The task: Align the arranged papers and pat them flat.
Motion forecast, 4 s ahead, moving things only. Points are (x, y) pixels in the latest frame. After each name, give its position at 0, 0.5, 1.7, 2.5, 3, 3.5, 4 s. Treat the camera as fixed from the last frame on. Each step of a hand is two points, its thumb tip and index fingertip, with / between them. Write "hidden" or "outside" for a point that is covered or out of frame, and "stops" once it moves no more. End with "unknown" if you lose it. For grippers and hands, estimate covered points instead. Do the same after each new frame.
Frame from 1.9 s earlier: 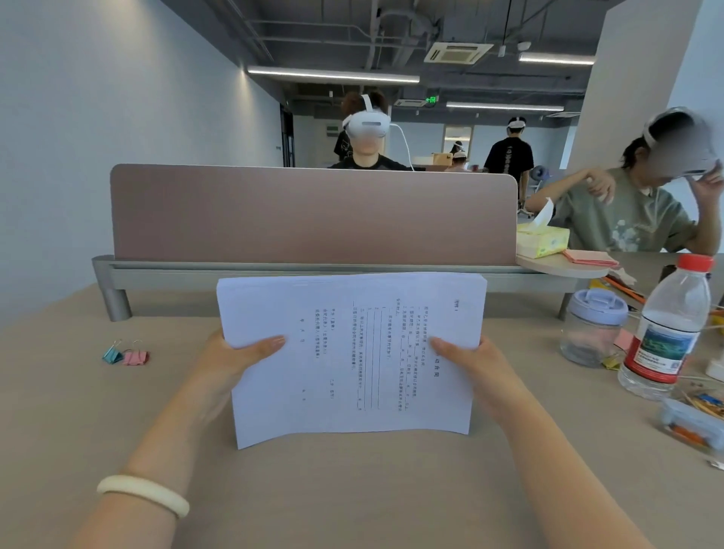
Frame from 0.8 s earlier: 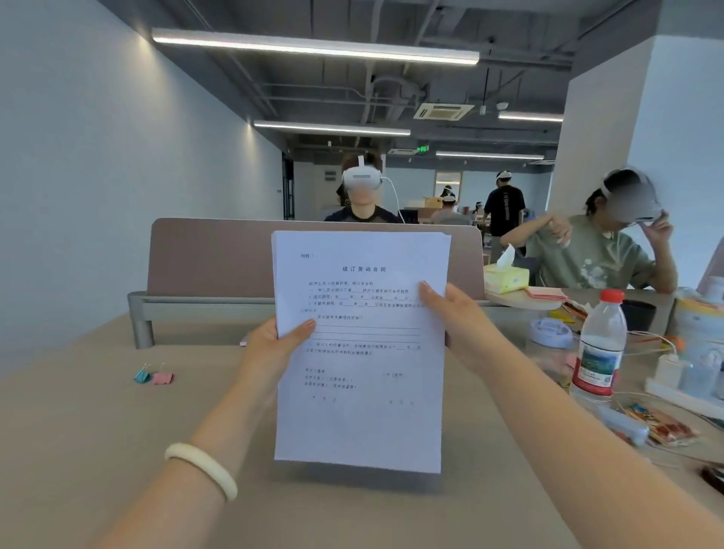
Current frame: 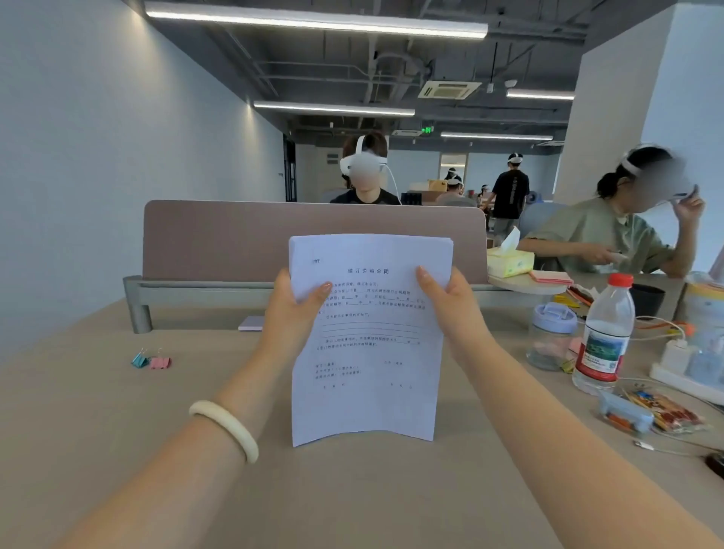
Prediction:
stack of printed white papers: (368, 337) (369, 338) (365, 343) (378, 327) (369, 365) (339, 358) (346, 358)
left hand: (324, 279)/(313, 271) (316, 283)/(313, 277) (311, 279)/(316, 274) (306, 284)/(300, 278) (317, 308)/(321, 303) (271, 329)/(269, 319) (283, 352)/(281, 339)
right hand: (419, 265)/(417, 263) (424, 272)/(432, 267) (434, 259)/(422, 265) (416, 277)/(415, 272) (374, 300)/(377, 297) (427, 314)/(417, 309) (427, 329)/(423, 321)

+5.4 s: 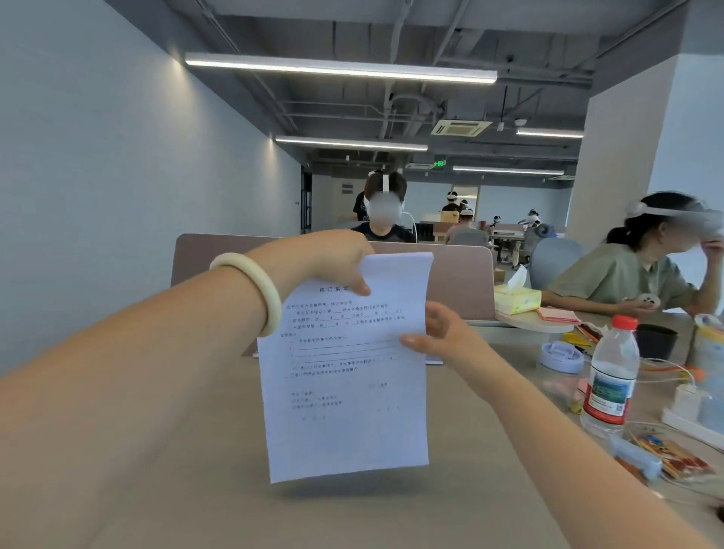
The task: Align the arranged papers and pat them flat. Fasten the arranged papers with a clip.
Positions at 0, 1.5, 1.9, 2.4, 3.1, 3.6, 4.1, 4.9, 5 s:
stack of printed white papers: (346, 368) (352, 383) (265, 395) (176, 461) (176, 477) (173, 468) stops
left hand: (375, 288)/(366, 279) (308, 351)/(307, 337) (214, 355)/(216, 345) (106, 406)/(124, 409) (124, 415)/(126, 417) (125, 412)/(128, 413) (127, 407)/(129, 409) stops
right hand: (397, 337)/(405, 309) (402, 344)/(402, 337) (325, 351)/(320, 342) (228, 421)/(218, 417) (183, 361)/(194, 359) (156, 366)/(160, 370) (158, 370)/(157, 361) (156, 371)/(147, 367) (156, 373)/(147, 370)

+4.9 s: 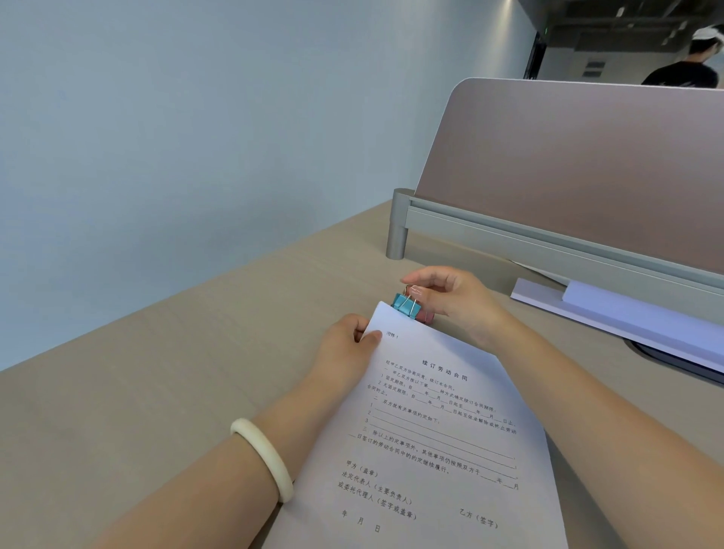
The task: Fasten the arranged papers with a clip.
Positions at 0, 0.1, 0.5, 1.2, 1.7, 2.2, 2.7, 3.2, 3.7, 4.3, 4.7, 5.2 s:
stack of printed white papers: (424, 439) (424, 440) (424, 438) (425, 436) (399, 427) (375, 430) (384, 429) stops
teal binder clip: (406, 306) (405, 308) (402, 320) (406, 320) (374, 307) (335, 318) (336, 324) (336, 324) (335, 320) (335, 318) stops
pink binder clip: (425, 317) (425, 317) (425, 317) (425, 317) (425, 317) (425, 317) (425, 317) (442, 309) (450, 320) (445, 328) (442, 339) (446, 332)
left hand: (375, 328)/(376, 332) (375, 328)/(377, 333) (376, 328)/(374, 330) (380, 327)/(379, 331) (346, 316)/(347, 320) (420, 317)/(421, 306) (416, 322)/(410, 331) (418, 321)/(410, 330) (419, 321)/(407, 323) stops
right hand: (409, 290)/(401, 284) (409, 294)/(402, 288) (404, 305)/(391, 301) (398, 316)/(397, 331) (465, 353)/(466, 354) (433, 346)/(436, 348) (453, 322)/(457, 328) (438, 297)/(441, 305) (442, 316)/(437, 307) (438, 317)/(438, 313) (435, 328)/(433, 327) (448, 297)/(429, 323)

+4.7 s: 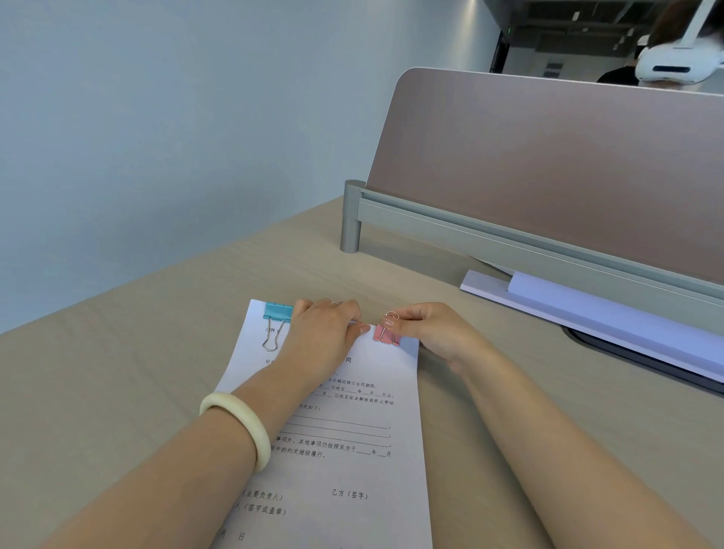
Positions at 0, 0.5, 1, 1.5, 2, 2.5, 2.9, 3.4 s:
stack of printed white papers: (330, 426) (328, 423) (327, 424) (338, 414) (320, 437) (314, 519) (315, 373) (314, 340)
teal binder clip: (277, 312) (276, 310) (275, 317) (297, 313) (296, 325) (273, 408) (313, 306) (313, 282)
pink binder clip: (387, 333) (390, 326) (388, 330) (395, 334) (399, 346) (414, 445) (403, 336) (393, 308)
left hand: (367, 317)/(352, 320) (368, 313)/(354, 319) (364, 311)/(354, 322) (376, 317)/(369, 320) (305, 381)/(300, 326) outside/(232, 486) (223, 450)/(237, 364) (220, 397)/(240, 334)
right hand: (380, 321)/(379, 321) (391, 291)/(374, 316) (384, 342)/(382, 373) (392, 336)/(396, 331) (370, 419)/(374, 360) outside/(371, 517) (298, 490)/(345, 401) (289, 434)/(335, 367)

